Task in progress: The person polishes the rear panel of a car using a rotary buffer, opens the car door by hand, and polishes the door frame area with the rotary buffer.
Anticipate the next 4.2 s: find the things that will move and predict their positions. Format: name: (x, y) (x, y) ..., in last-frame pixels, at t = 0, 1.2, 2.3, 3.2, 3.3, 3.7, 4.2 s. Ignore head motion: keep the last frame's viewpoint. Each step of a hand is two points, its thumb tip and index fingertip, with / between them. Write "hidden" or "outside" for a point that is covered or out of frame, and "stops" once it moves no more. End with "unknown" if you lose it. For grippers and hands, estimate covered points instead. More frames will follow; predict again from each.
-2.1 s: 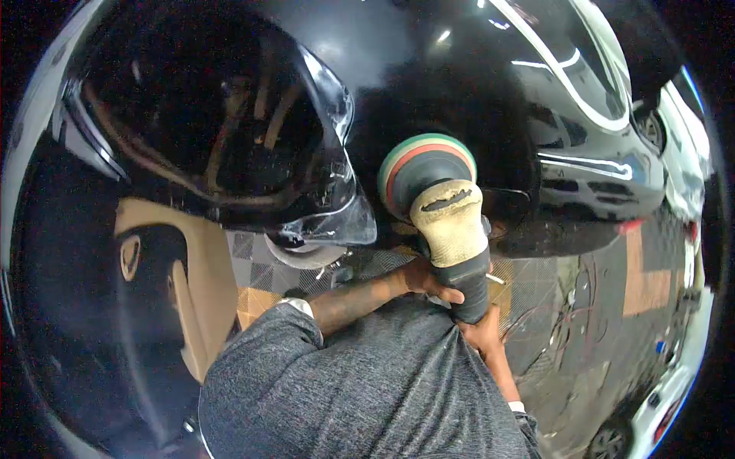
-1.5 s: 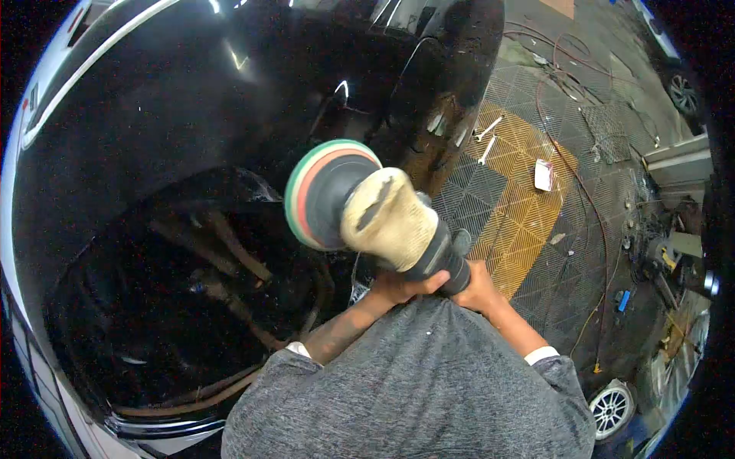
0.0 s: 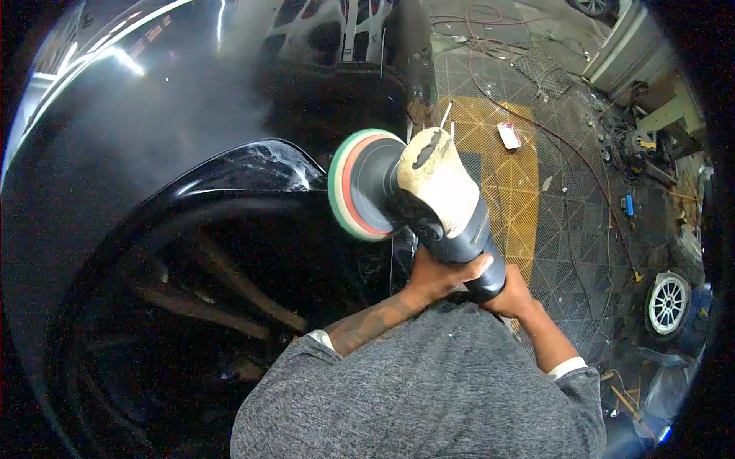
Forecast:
rotary buffer with green pad: (427, 201) (432, 195) (435, 187) (459, 197) (456, 197) (424, 185) (448, 196)
left hand: (486, 264)/(469, 223) (499, 260)/(479, 224) (504, 257)/(491, 220) (506, 247)/(497, 222) (505, 248)/(495, 221) (491, 259)/(480, 222) (500, 252)/(491, 227)
right hand: (478, 297)/(482, 280) (490, 306)/(492, 281) (499, 300)/(499, 285) (487, 303)/(491, 290) (485, 300)/(488, 287) (482, 304)/(488, 289) (483, 307)/(488, 290)

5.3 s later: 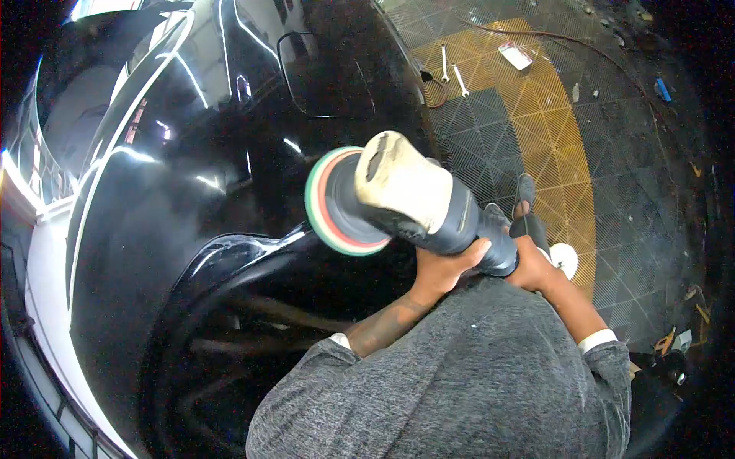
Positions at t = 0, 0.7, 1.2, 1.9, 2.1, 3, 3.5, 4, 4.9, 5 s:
rotary buffer with green pad: (404, 207) (406, 171) (398, 183) (404, 156) (410, 125) (378, 119) (403, 119) (368, 64) (357, 84) (364, 89)
left hand: (485, 244)/(467, 214) (481, 216)/(463, 185) (489, 226)/(470, 188) (501, 177)/(467, 145) (497, 156)/(465, 131) (472, 158)/(440, 115) (470, 136)/(439, 116) (438, 78)/(392, 62) (383, 6)/(334, 34) (383, 8)/(336, 37)
right hand: (495, 280)/(492, 254) (495, 271)/(495, 252) (509, 269)/(509, 244) (529, 229)/(522, 206) (526, 213)/(522, 196) (502, 190)/(496, 171) (516, 202)/(512, 185) (506, 104)/(482, 101) outside outside

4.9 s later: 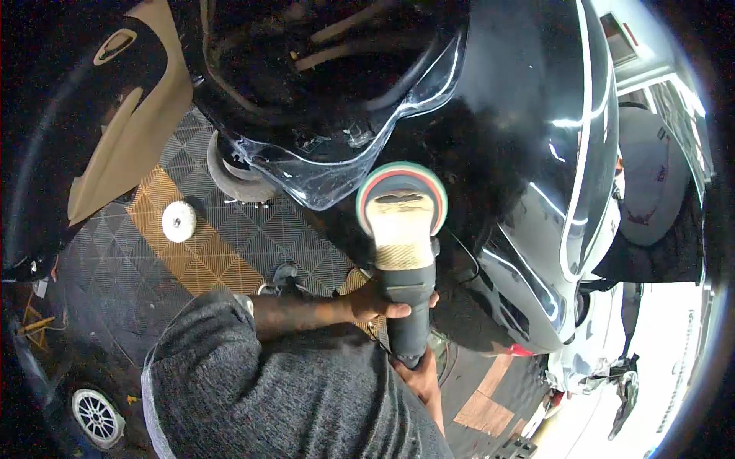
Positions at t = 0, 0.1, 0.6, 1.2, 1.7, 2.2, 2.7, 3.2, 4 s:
rotary buffer with green pad: (403, 247) (396, 245) (393, 232) (378, 238) (389, 225) (374, 237) (380, 234) (388, 228) (419, 246)
left hand: (407, 316)/(435, 279) (406, 314)/(433, 276) (411, 297)/(435, 264) (404, 291)/(421, 259) (418, 284)/(436, 251) (406, 286)/(423, 257) (409, 286)/(426, 254) (419, 284)/(439, 250) (449, 317)/(460, 281)
right hand: (391, 358)/(409, 342) (392, 365)/(409, 339) (406, 355)/(418, 324) (422, 344)/(426, 311) (420, 344)/(427, 311) (420, 349)/(428, 305) (424, 349)/(428, 314) (424, 350)/(431, 307) (427, 359)/(433, 332)

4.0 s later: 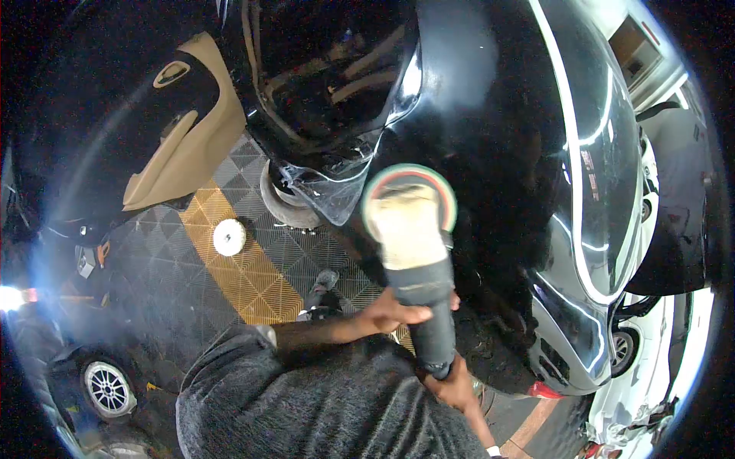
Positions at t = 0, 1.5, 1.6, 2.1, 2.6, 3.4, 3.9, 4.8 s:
rotary buffer with green pad: (413, 250) (344, 241) (350, 261) (334, 223) (329, 237) (331, 245) (337, 253) (367, 256)
left hand: (427, 317)/(450, 285) (300, 280)/(335, 268) (302, 289)/(338, 276) (273, 245)/(309, 254) (265, 234)/(304, 244) (267, 234)/(299, 246) (272, 240)/(305, 252) (294, 239)/(337, 262)
right hand: (420, 376)/(434, 349) (286, 278)/(299, 279) (286, 279)/(298, 280) (273, 242)/(288, 248) (259, 236)/(268, 246) (261, 237)/(271, 248) (257, 240)/(274, 249) (295, 238)/(298, 246)

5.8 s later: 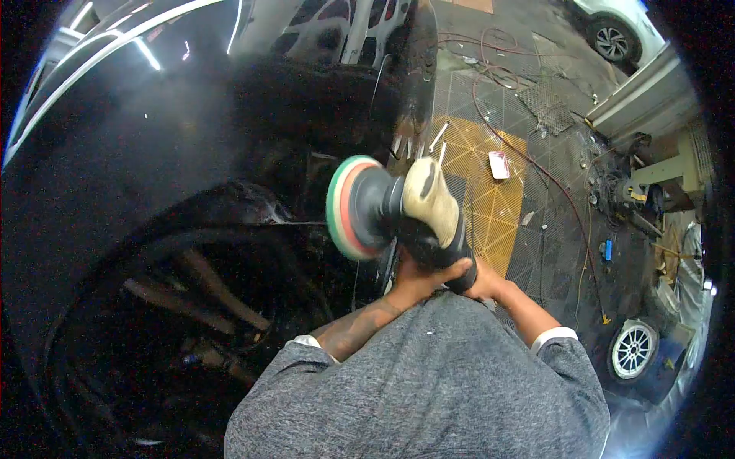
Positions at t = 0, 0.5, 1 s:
rotary buffer with green pad: (413, 218) (403, 223) (391, 222)
left hand: (464, 267)/(442, 232) (460, 283)/(449, 246) (462, 261)/(449, 220)
right hand: (453, 286)/(450, 269) (458, 293)/(456, 280) (469, 275)/(467, 261)

